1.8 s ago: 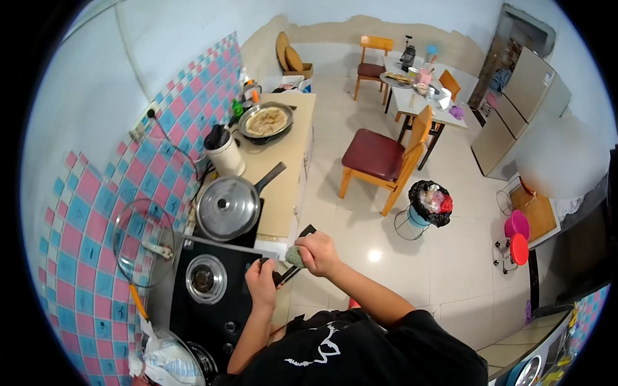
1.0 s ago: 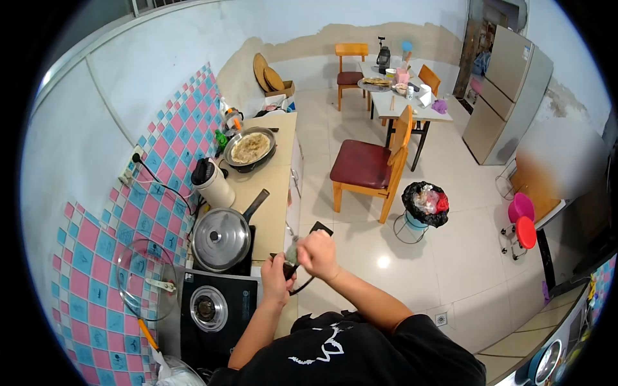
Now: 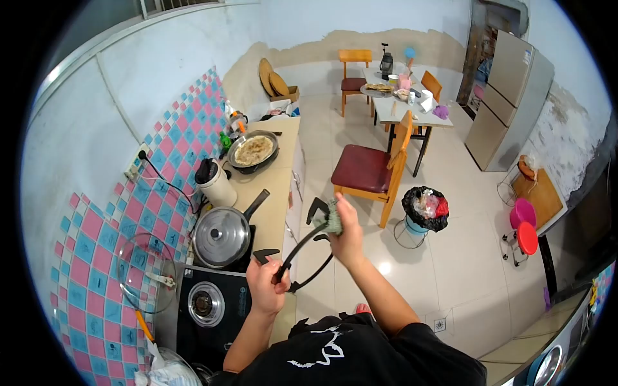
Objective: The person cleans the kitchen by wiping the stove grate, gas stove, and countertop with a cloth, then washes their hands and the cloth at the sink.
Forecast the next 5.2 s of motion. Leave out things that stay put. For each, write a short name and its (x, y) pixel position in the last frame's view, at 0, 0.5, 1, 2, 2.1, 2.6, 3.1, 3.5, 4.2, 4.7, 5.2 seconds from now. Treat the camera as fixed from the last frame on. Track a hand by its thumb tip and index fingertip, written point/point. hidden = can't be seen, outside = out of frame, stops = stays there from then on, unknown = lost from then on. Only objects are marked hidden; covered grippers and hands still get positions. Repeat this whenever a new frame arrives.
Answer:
black stove grate: (302, 251) (297, 269) (303, 273) (310, 261) (305, 256) (305, 251) (310, 258) (306, 259) (311, 272) (308, 255) (303, 253)
green cleaning cloth: (328, 218) (306, 247) (315, 244) (365, 239) (335, 238) (325, 237) (329, 240) (323, 241) (330, 239) (370, 219) (334, 227)
left hand: (275, 261)/(273, 262) (312, 263)/(313, 271) (296, 271)/(299, 291) (275, 264)/(279, 291) (280, 269)/(283, 295) (291, 269)/(264, 241) (300, 271)/(290, 264) (298, 275)/(286, 272) (298, 285)/(284, 285) (294, 276)/(282, 276) (283, 272)/(277, 269)
right hand: (330, 219)/(336, 202) (316, 239)/(312, 230) (320, 249)/(311, 227) (349, 241)/(363, 215) (335, 237)/(351, 212) (333, 234)/(334, 225) (328, 244)/(324, 229) (320, 243)/(321, 228) (325, 235)/(323, 228) (382, 211)/(377, 204) (333, 225)/(336, 215)

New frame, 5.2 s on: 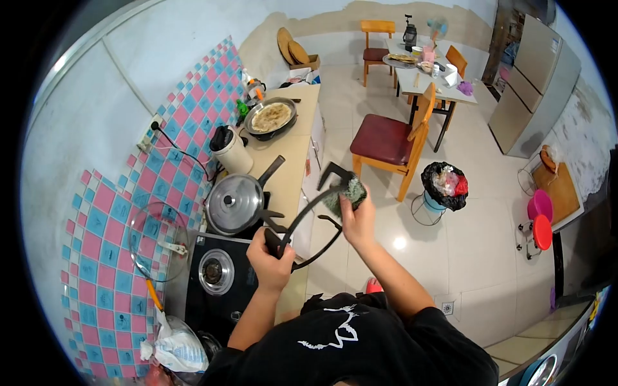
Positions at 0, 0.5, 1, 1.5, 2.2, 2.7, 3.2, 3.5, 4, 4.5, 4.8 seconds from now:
black stove grate: (311, 222) (304, 212) (313, 200) (320, 194) (313, 218) (315, 233) (321, 214) (310, 216) (321, 225) (319, 247) (305, 245)
green cleaning cloth: (346, 196) (349, 197) (332, 197) (333, 198) (333, 187) (366, 192) (353, 192) (345, 190) (356, 187) (324, 222) (324, 234)
left hand: (288, 242)/(282, 238) (279, 238)/(270, 237) (308, 243)/(288, 224) (308, 229)/(295, 220) (296, 223)/(262, 196) (297, 225)/(285, 230) (311, 226)/(301, 230) (291, 219)/(281, 228) (295, 236)/(286, 242) (297, 252)/(282, 254) (288, 229)/(264, 206)
right hand: (345, 194)/(348, 184) (350, 195)/(347, 194) (328, 183)/(326, 188) (334, 187)/(328, 191) (345, 189)/(339, 175) (354, 196)/(357, 174) (341, 197)/(347, 183) (335, 195)/(342, 177) (359, 190)/(349, 179) (327, 232)/(330, 223) (316, 240)/(325, 240)

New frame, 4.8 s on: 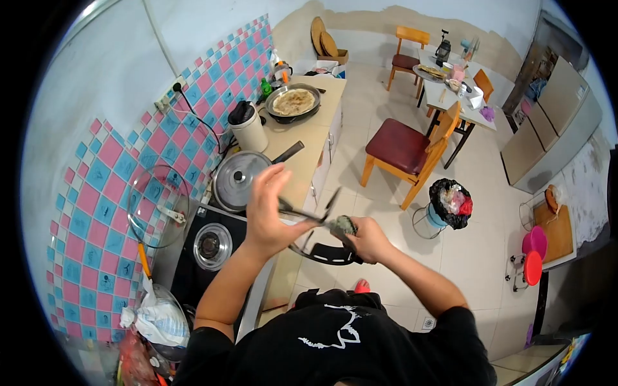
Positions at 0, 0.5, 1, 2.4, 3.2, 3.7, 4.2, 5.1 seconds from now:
black stove grate: (322, 234) (322, 219) (343, 236) (332, 215) (329, 219) (325, 204) (326, 202) (224, 250)
green cleaning cloth: (343, 227) (378, 205) (364, 197) (357, 192) (388, 186) (372, 199) (379, 201) (302, 238)
left hand: (317, 216)/(298, 188) (296, 205)/(285, 223) (323, 195)/(313, 195) (317, 223)/(319, 236) (282, 210)/(288, 228) (269, 194)/(278, 210) (278, 196)/(286, 214) (208, 260)/(219, 267)
right hand: (334, 232)/(341, 233) (390, 184)/(371, 189) (350, 192)/(351, 198) (378, 177)/(363, 178) (399, 165)/(379, 172) (377, 189)/(364, 196) (381, 187)/(366, 185) (299, 229)/(301, 230)

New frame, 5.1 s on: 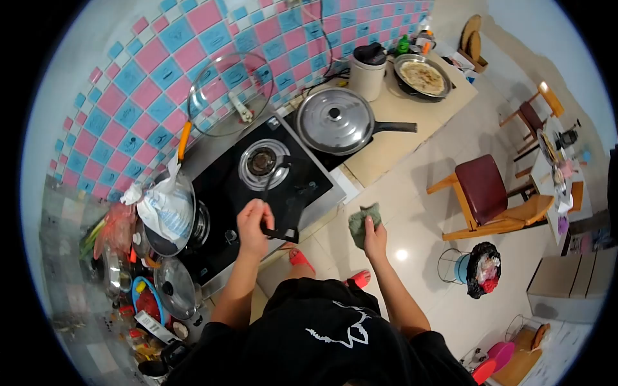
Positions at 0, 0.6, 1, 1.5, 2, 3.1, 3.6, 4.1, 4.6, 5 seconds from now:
black stove grate: (284, 198) (207, 187) (200, 175) (199, 175) (196, 177) (178, 188) (176, 193) (218, 164) (260, 159) (261, 162)
green cleaning cloth: (363, 224) (270, 181) (283, 150) (252, 142) (244, 173) (243, 140) (234, 206) (300, 179) (292, 163) (297, 151)
left hand: (259, 198)/(267, 212) (195, 194)/(203, 203) (186, 186)/(194, 195) (185, 189)/(194, 197) (181, 192)/(189, 200) (166, 205)/(175, 213) (164, 209)/(174, 218) (194, 168)/(201, 174) (233, 161)/(238, 159) (233, 159)/(241, 164)
right hand: (367, 215)/(367, 215) (273, 191)/(273, 181) (287, 150)/(286, 151) (250, 147)/(251, 146) (247, 187)/(248, 186) (240, 144)/(239, 139) (238, 201)/(232, 204) (309, 183)/(300, 179) (295, 158)/(291, 156) (301, 157)/(299, 152)

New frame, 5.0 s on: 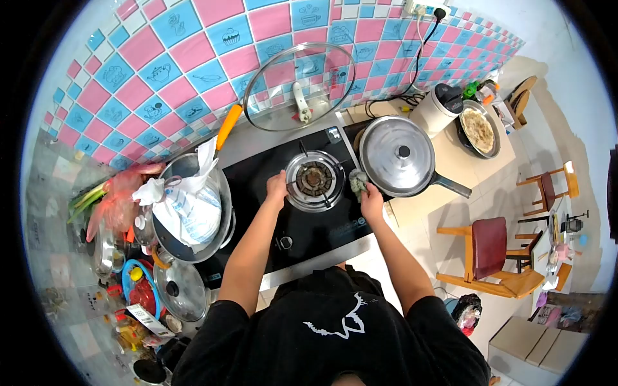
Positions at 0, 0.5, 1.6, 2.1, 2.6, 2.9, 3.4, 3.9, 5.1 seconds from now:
green cleaning cloth: (358, 182) (356, 208) (348, 160) (378, 180) (438, 212) (487, 196) (498, 188) (493, 185) (253, 153)
glass lid with white handle: (298, 87) (298, 87) (305, 86) (328, 80) (424, 110) (481, 136) (469, 151) (467, 149) (464, 146)
left hand: (284, 168)/(290, 174) (289, 191)/(282, 184) (289, 57)/(280, 44) (317, 55)/(317, 47) (424, 68)/(425, 58) (496, 111)/(502, 107) (487, 134)/(489, 130) (482, 133)/(484, 129) (267, 196)/(257, 187)
right hand: (361, 191)/(360, 183) (363, 219)/(357, 210) (364, 147)/(351, 146) (394, 168)/(383, 164) (456, 207)/(444, 196) (498, 198)/(491, 188) (506, 190)/(501, 182) (500, 187)/(495, 179) (254, 161)/(250, 152)

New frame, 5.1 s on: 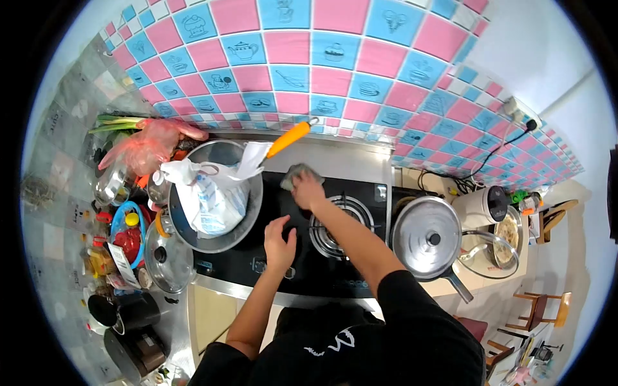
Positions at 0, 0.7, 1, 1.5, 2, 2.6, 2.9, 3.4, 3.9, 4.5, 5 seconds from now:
green cleaning cloth: (298, 176) (352, 156) (279, 145) (379, 158) (386, 163) (388, 146) (356, 141) (275, 193) (264, 231) (248, 254) (277, 263)
left hand: (294, 229)/(289, 217) (294, 199)/(290, 190) (296, 198)/(293, 189) (308, 194)/(306, 185) (314, 190)/(312, 178) (312, 190)/(310, 180) (311, 198)/(308, 189) (275, 236)/(275, 227) (251, 265)/(249, 257) (238, 301)/(236, 295) (247, 314)/(245, 307)
right hand: (296, 184)/(296, 173) (349, 161)/(347, 157) (280, 156)/(276, 146) (375, 166)/(368, 154) (380, 169)/(378, 161) (379, 147)/(387, 143) (344, 143)/(347, 140) (285, 206)/(273, 203) (270, 226)/(269, 219) (253, 253)/(249, 247) (273, 280)/(276, 278)

